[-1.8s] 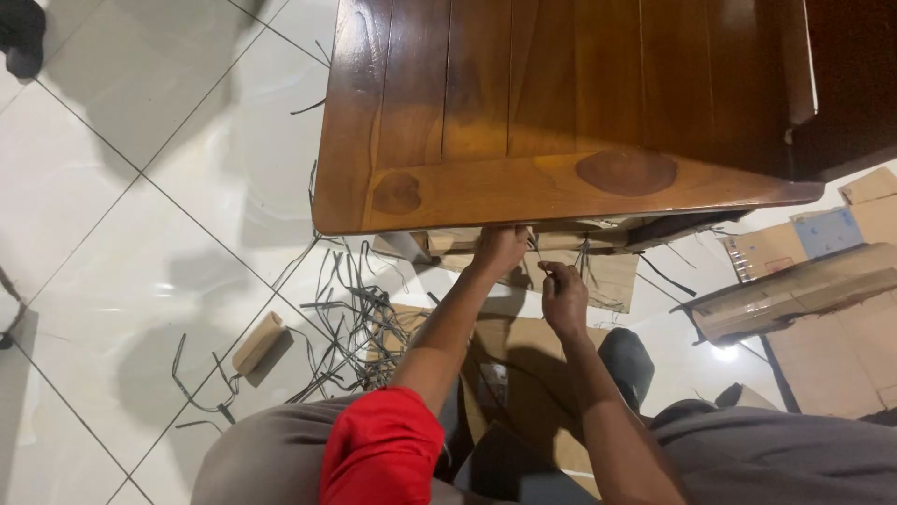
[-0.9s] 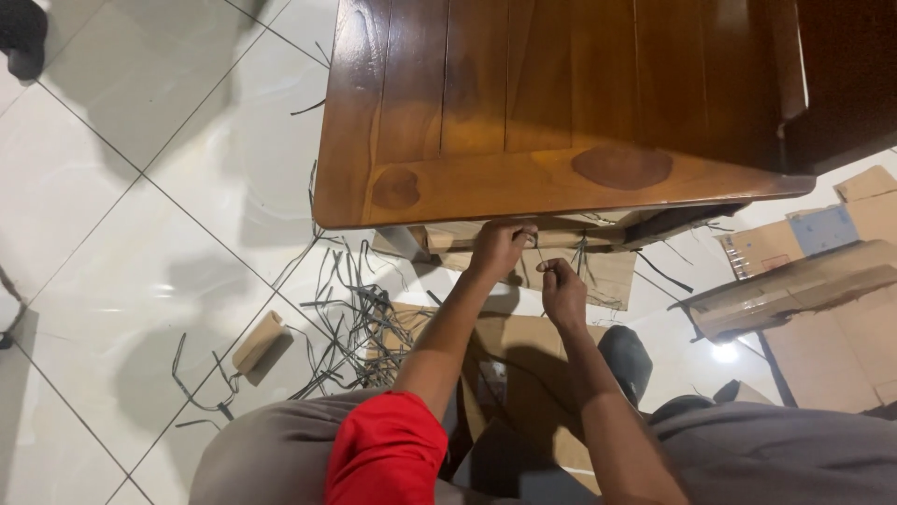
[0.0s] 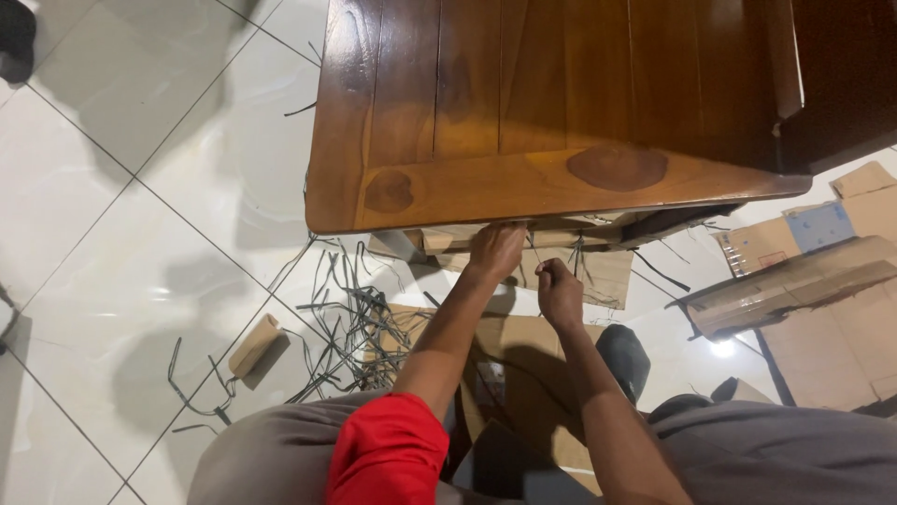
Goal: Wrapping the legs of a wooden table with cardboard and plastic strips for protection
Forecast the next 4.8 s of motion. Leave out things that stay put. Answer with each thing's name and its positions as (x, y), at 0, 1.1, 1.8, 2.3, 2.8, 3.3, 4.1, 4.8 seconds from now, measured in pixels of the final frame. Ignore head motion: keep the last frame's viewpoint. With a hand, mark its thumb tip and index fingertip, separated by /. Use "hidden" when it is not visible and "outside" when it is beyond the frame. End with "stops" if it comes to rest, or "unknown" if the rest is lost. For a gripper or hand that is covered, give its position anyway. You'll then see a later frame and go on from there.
right hand: (546, 274)/(538, 272) (539, 253)/(541, 254) (541, 248)/(542, 255) (531, 248)/(527, 248) (537, 247)/(534, 247) (541, 241)/(552, 237) (540, 241)/(546, 239) (539, 246)/(537, 244)

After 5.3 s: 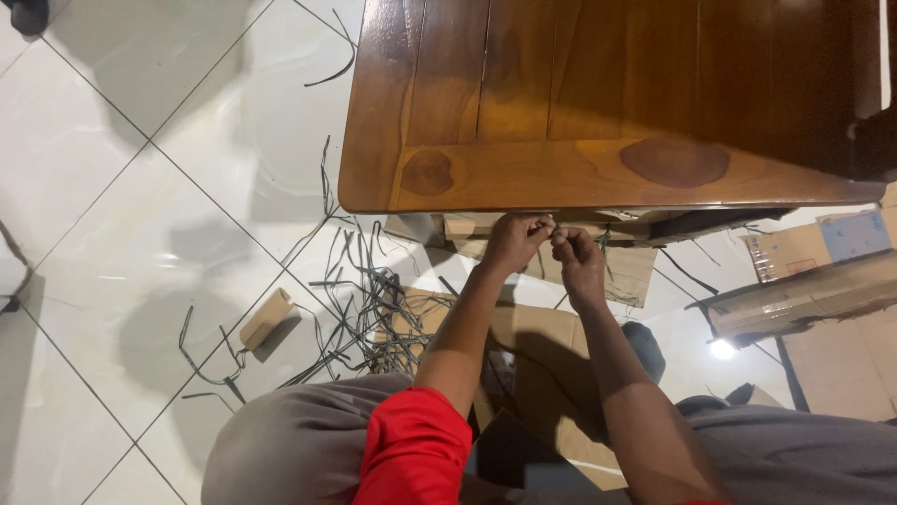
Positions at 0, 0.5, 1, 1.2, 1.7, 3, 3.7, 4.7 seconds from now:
left hand: (548, 231)/(552, 229) (548, 232)/(553, 231) (546, 230)/(553, 228) (546, 228)/(551, 228) (541, 217)/(536, 228) (551, 223)/(547, 228) (552, 219)/(545, 224) (421, 284)/(422, 280)
right hand: (558, 237)/(557, 237) (559, 237)/(559, 239) (558, 231)/(559, 234) (557, 230)/(558, 234) (562, 246)/(564, 251) (565, 262)/(558, 255) (557, 270)/(550, 263) (496, 297)/(496, 298)

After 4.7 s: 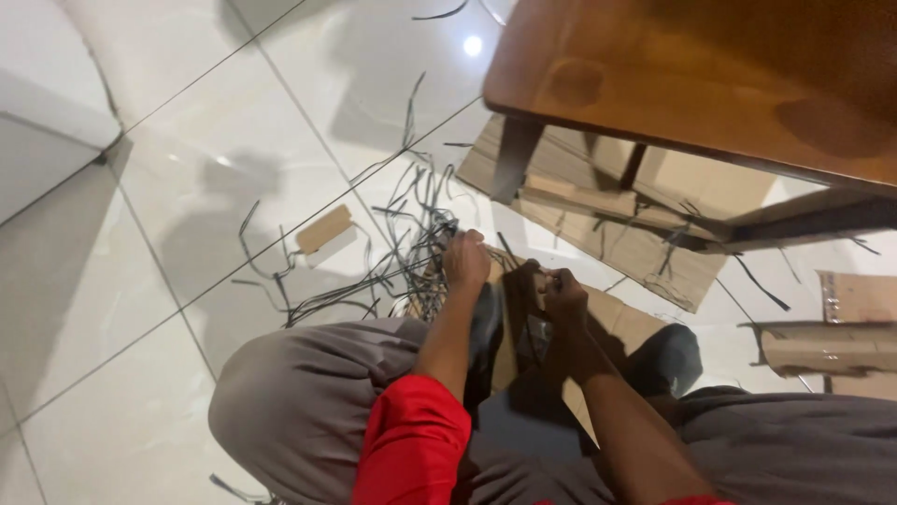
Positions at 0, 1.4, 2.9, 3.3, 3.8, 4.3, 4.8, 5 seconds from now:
black plastic strip: (455, 233) (495, 235) (575, 252) (569, 252) (559, 225) stops
left hand: (479, 246)/(481, 242) (492, 233)/(493, 225) (574, 235)/(573, 234) (559, 212)/(570, 194) (559, 211)/(570, 195) (557, 211)/(555, 200) (556, 198)/(555, 204) (555, 198)/(555, 206)
right hand: (549, 276)/(549, 277) (531, 254)/(533, 249) (575, 274)/(567, 276) (573, 282)/(569, 286) (570, 222)/(565, 218) (559, 220)/(550, 214) stops

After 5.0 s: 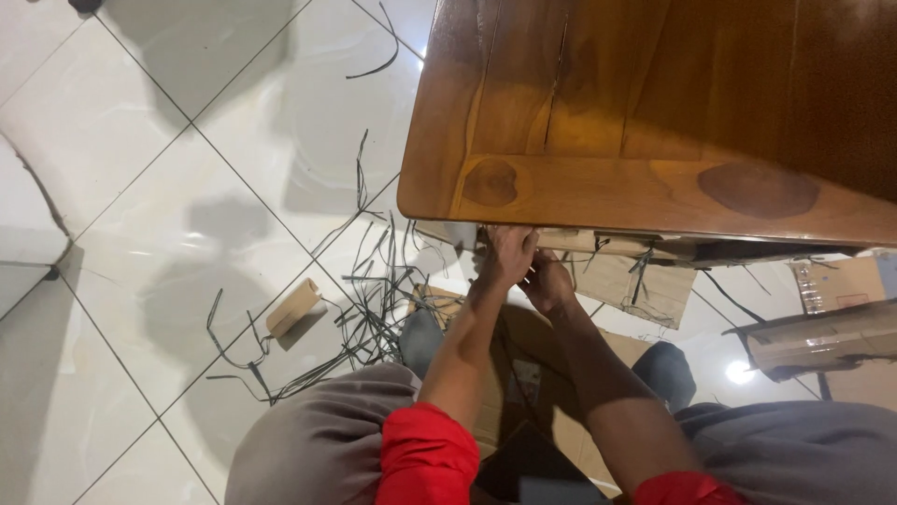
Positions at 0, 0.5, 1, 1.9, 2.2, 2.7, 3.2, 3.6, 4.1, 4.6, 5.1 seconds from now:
black plastic strip: (533, 258) (529, 248) (529, 239) (535, 245) (531, 243) (530, 236) (534, 238) (534, 234) (540, 227) (534, 229) (529, 229)
left hand: (528, 235)/(530, 243) (536, 234)/(540, 236) (530, 245)/(532, 250) (531, 247)/(530, 246) (532, 250)/(531, 247) (525, 250)/(528, 246) (529, 230)/(526, 233) (532, 228)/(530, 228) (529, 235)/(533, 223) (525, 243)/(530, 236) (517, 220)/(516, 227)
right hand: (536, 252)/(520, 244) (531, 259)/(522, 260) (534, 259)/(525, 265) (540, 235)/(548, 234) (535, 232)/(540, 231) (541, 247)/(535, 239) (534, 245)/(530, 239) (534, 239)/(531, 251) (534, 241)/(530, 256) (541, 235)/(535, 246) (538, 251)/(537, 249)

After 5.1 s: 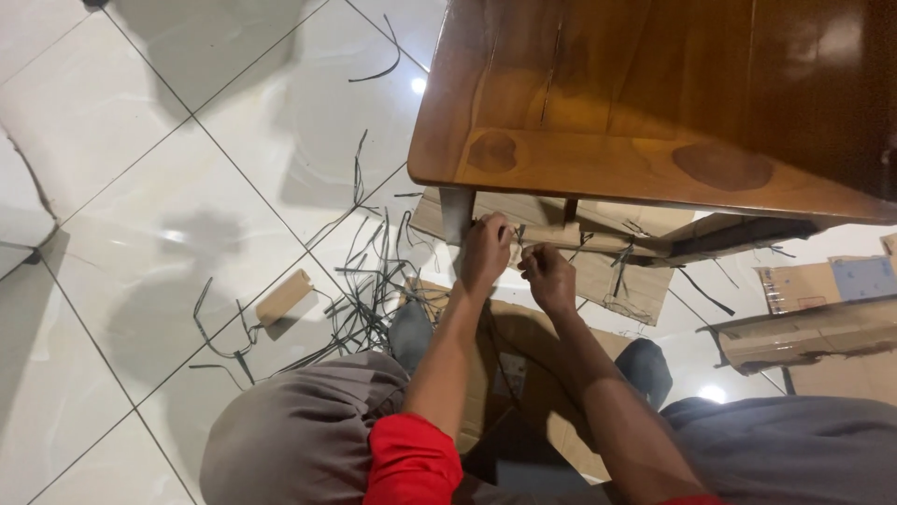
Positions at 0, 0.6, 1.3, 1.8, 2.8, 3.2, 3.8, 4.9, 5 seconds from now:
left hand: (509, 228)/(507, 234) (513, 214)/(512, 217) (515, 225)/(510, 226) (523, 217)/(524, 226) (523, 235)/(521, 232) (523, 233)/(522, 233) (525, 232)/(528, 235) stops
right hand: (528, 259)/(526, 257) (531, 269)/(519, 258) (528, 275)/(522, 274) (530, 274)/(522, 273) (530, 277)/(520, 273) (540, 261)/(532, 249) (528, 245)/(530, 248) (536, 232)/(541, 234) (536, 233)/(543, 233)

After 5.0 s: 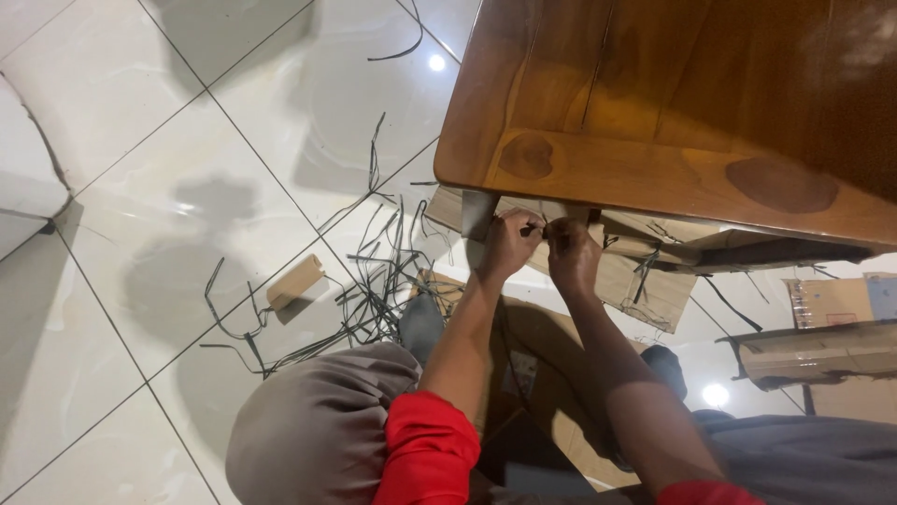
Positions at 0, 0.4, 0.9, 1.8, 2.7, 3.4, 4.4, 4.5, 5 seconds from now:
right hand: (551, 228)/(557, 229) (546, 236)/(546, 235) (541, 233)/(545, 235) (545, 229)/(550, 237) (540, 252)/(544, 256) (546, 256)/(542, 262) (541, 266)/(538, 260) (541, 268)/(537, 262) (552, 290)/(546, 283)

